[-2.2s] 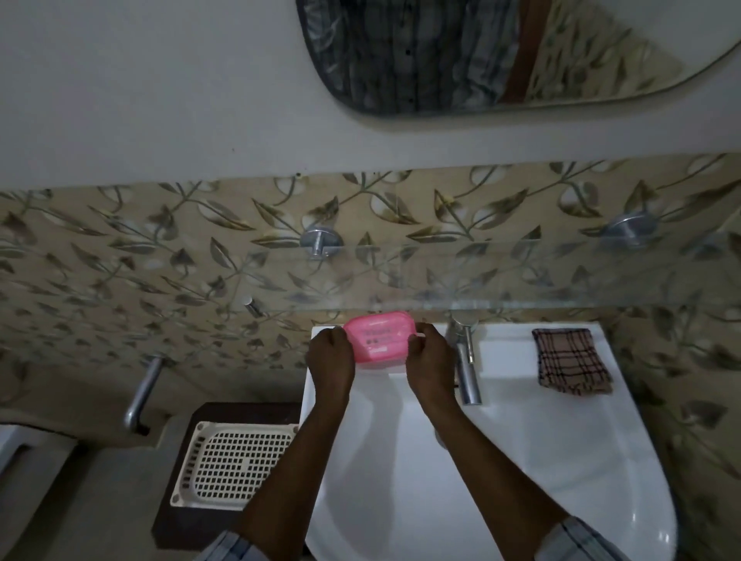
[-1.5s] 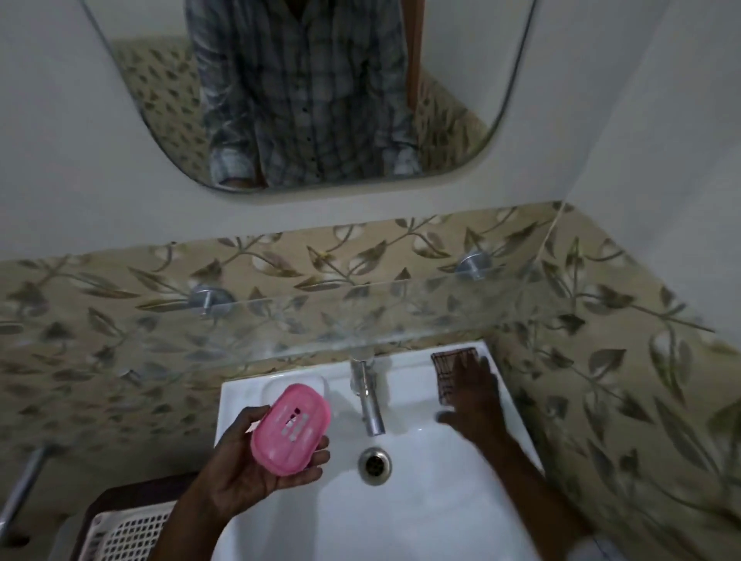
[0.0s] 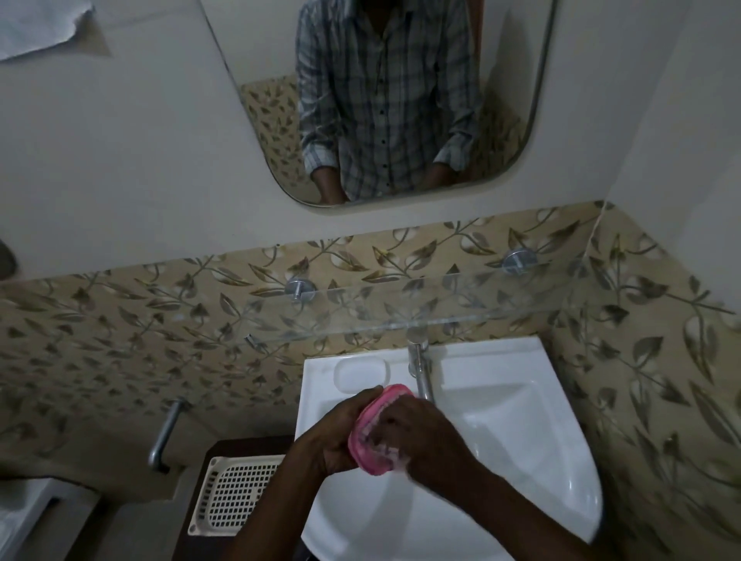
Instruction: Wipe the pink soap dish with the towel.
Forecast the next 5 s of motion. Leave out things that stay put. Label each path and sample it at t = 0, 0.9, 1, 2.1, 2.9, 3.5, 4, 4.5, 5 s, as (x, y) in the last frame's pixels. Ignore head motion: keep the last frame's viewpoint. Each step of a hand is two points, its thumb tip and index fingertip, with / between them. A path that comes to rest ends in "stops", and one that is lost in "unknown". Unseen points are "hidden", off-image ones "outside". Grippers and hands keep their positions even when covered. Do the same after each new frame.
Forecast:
pink soap dish: (375, 429) (383, 421) (369, 418) (363, 394) (361, 390) (362, 417) (367, 416) (372, 408) (373, 406)
pink checked towel: (388, 440) (401, 392) (371, 413) (391, 432) (370, 428) (371, 437) (367, 430) (380, 384) (399, 362)
left hand: (384, 390)/(406, 415) (356, 382)/(387, 388) (357, 383)/(380, 388) (335, 359)/(372, 371) (336, 360)/(371, 373) (349, 368)/(398, 400) (352, 364)/(400, 397) (350, 362)/(385, 374) (345, 365)/(378, 362)
right hand: (395, 448)/(377, 431) (391, 400)/(394, 383) (370, 420)/(368, 392) (404, 435)/(384, 429) (369, 432)/(353, 411) (381, 441)/(353, 444) (375, 426)/(354, 428) (384, 391)/(384, 363) (397, 344)/(396, 345)

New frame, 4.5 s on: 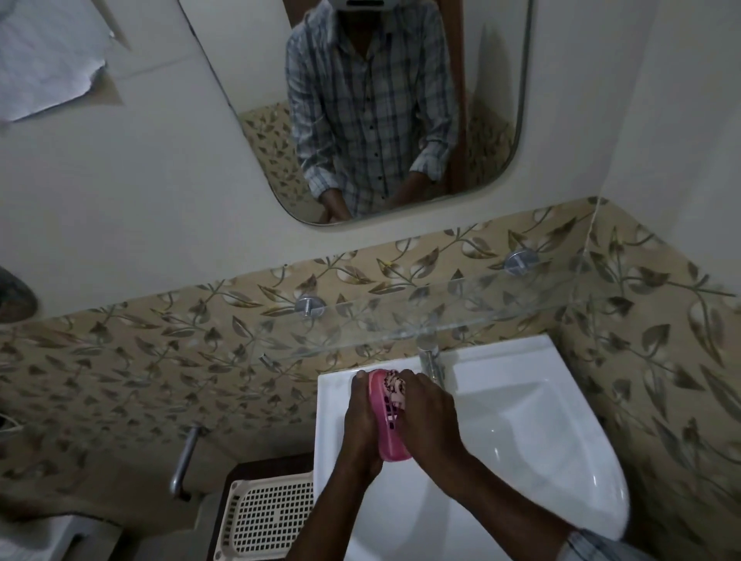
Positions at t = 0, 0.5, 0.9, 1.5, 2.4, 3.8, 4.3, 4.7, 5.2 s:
pink soap dish: (389, 416) (390, 415) (378, 409) (389, 410) (381, 395) (376, 401) stops
pink checked towel: (395, 392) (412, 369) (415, 420) (400, 379) (402, 428) (443, 435) (392, 392) (387, 405) (386, 397)
left hand: (364, 373)/(399, 382) (360, 376)/(392, 371) (345, 373)/(387, 387) (360, 373)/(397, 379) (357, 357)/(390, 364) (361, 380)/(394, 386) unknown
right hand: (400, 399)/(397, 372) (408, 352)/(407, 353) (437, 420)/(408, 412) (388, 386)/(384, 369) (405, 402)/(403, 405) (435, 426)/(439, 406) (394, 400)/(381, 397) (388, 419)/(366, 416) (383, 412)/(362, 406)

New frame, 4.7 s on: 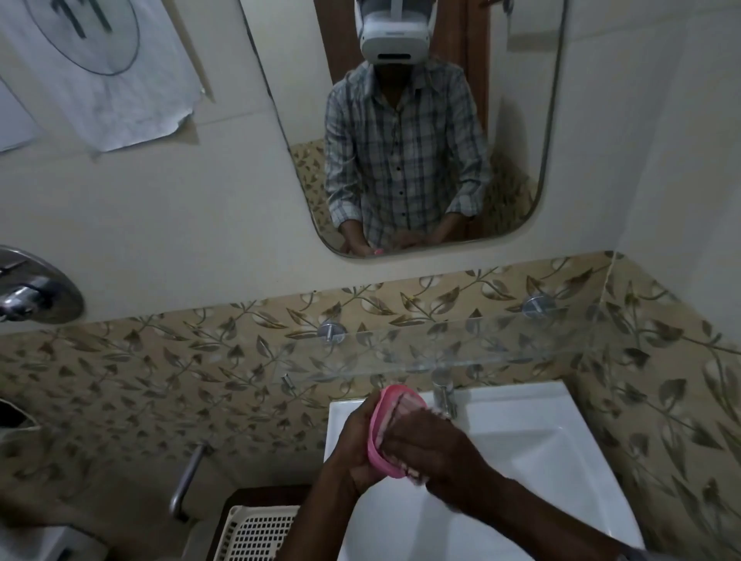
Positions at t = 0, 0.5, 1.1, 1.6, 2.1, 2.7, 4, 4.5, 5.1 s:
pink soap dish: (393, 430) (394, 434) (409, 420) (406, 428) (403, 426) (389, 418) (397, 434) (395, 438) (405, 439)
pink checked towel: (404, 434) (403, 425) (425, 415) (424, 416) (432, 413) (452, 432) (468, 438) (467, 429) (426, 451)
left hand: (391, 395)/(428, 416) (390, 401)/(424, 416) (397, 388)/(427, 393) (394, 396)/(415, 404) (395, 391)/(417, 403) (371, 387)/(400, 405) (404, 407)/(426, 421) (395, 407)/(422, 429) (412, 406)/(438, 425)
right hand: (404, 449)/(384, 443) (399, 440)/(380, 432) (435, 394)/(434, 395) (420, 415)/(409, 411) (435, 423)/(420, 422) (443, 424)/(445, 402) (463, 422)/(456, 418) (460, 417)/(453, 397) (435, 457)/(422, 436)

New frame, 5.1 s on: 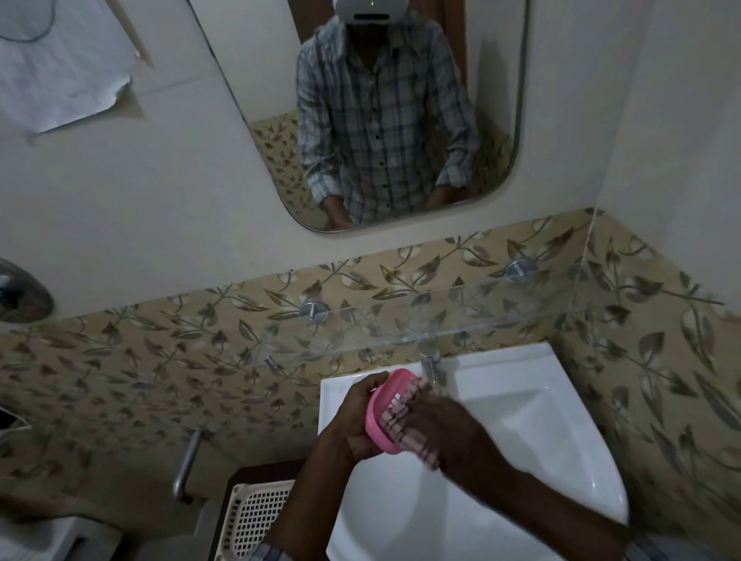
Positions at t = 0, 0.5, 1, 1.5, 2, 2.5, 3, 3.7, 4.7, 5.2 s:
pink soap dish: (390, 411) (388, 418) (391, 410) (388, 396) (389, 403) (390, 410) (390, 399) (395, 390) (402, 420) (391, 426)
pink checked towel: (411, 421) (451, 382) (405, 434) (416, 411) (417, 428) (415, 416) (400, 416) (418, 384) (422, 412) (428, 411)
left hand: (396, 379)/(423, 395) (390, 386)/(415, 415) (393, 378)/(417, 399) (380, 379)/(405, 381) (381, 375)/(405, 385) (353, 369)/(405, 392) (377, 380)/(407, 395) (408, 397)/(417, 391) (395, 399)/(425, 403) (391, 404)/(419, 411)
right hand: (420, 426)/(406, 407) (452, 376)/(437, 352) (416, 449)/(393, 430) (406, 400)/(395, 404) (402, 416)/(390, 416) (409, 421)/(402, 417) (399, 415)/(389, 408) (391, 391)/(400, 392) (425, 418)/(411, 394) (419, 420)/(403, 415)

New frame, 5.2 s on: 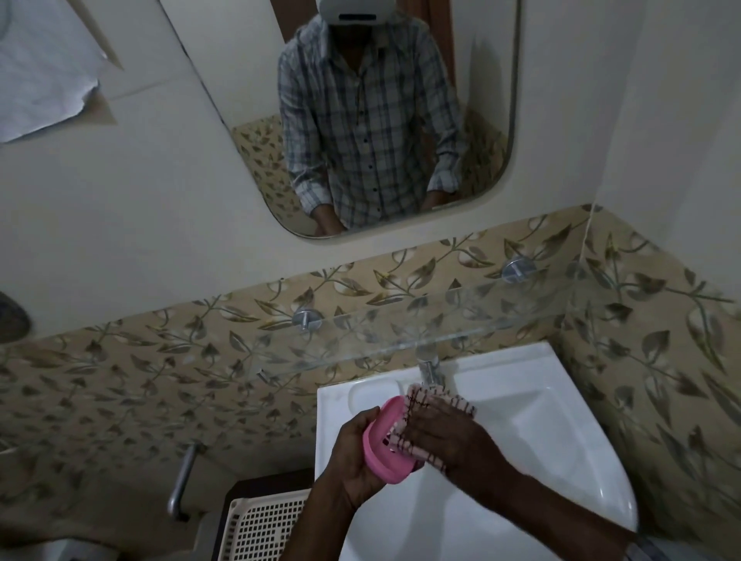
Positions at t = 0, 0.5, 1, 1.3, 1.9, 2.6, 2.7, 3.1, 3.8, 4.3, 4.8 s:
pink soap dish: (391, 440) (393, 432) (408, 460) (409, 454) (400, 438) (402, 421) (392, 410) (396, 423) (397, 446) (401, 439) (397, 419)
pink checked towel: (430, 422) (463, 407) (413, 426) (416, 421) (423, 409) (413, 398) (405, 392) (426, 386) (398, 411) (405, 410) (440, 403)
left hand: (391, 416)/(420, 421) (392, 426)/(394, 406) (408, 435)/(414, 449) (407, 427)/(416, 439) (398, 418)/(405, 412) (412, 421)/(402, 405) (399, 411)/(399, 398) (396, 421)/(397, 408) (392, 413)/(402, 419) (407, 414)/(415, 420) (395, 404)/(399, 400)
right hand: (420, 432)/(403, 427) (460, 394)/(446, 378) (420, 431)/(401, 402) (421, 429)/(400, 398) (414, 412)/(401, 384) (409, 411)/(402, 381) (419, 414)/(400, 374) (425, 395)/(407, 372) (407, 407)/(392, 373) (395, 423)/(396, 386) (434, 404)/(429, 386)

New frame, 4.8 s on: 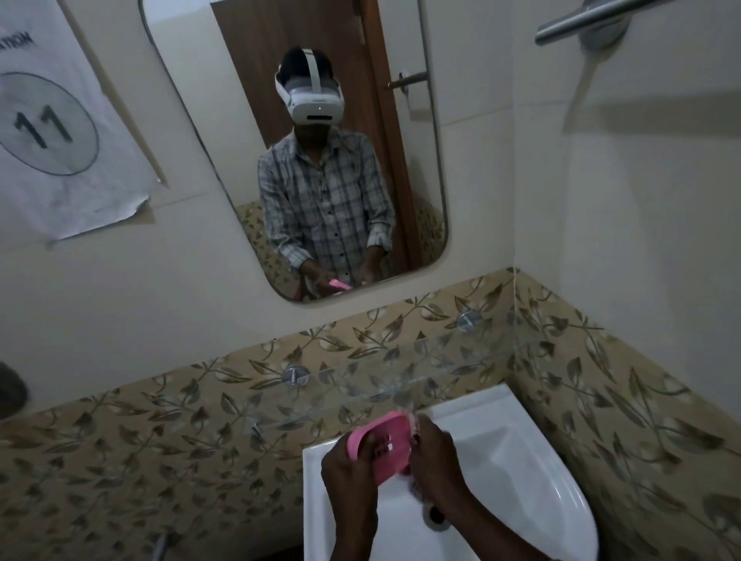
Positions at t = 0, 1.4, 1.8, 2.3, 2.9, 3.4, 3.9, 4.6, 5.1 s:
pink soap dish: (381, 446) (359, 473) (377, 480) (367, 469) (374, 468) (366, 482) (392, 493) (380, 489) (379, 486)
pink checked towel: (416, 434) (432, 451) (425, 459) (427, 442) (417, 442) (392, 491) (413, 472) (390, 486) (385, 475)
left hand: (379, 434)/(382, 430) (336, 441)/(385, 437) (362, 435)/(396, 428) (337, 449)/(390, 447) (357, 438)/(387, 458) (373, 453)/(398, 463) (381, 458)/(424, 465) (393, 453)/(409, 463) (375, 449)/(403, 448)
right hand: (411, 435)/(405, 421) (434, 441)/(421, 432) (415, 436)/(406, 425) (414, 483)/(411, 479) (413, 448)/(413, 421) (384, 536)/(387, 462) (404, 459)/(396, 450) (390, 498)/(373, 469) (395, 462)/(380, 457)

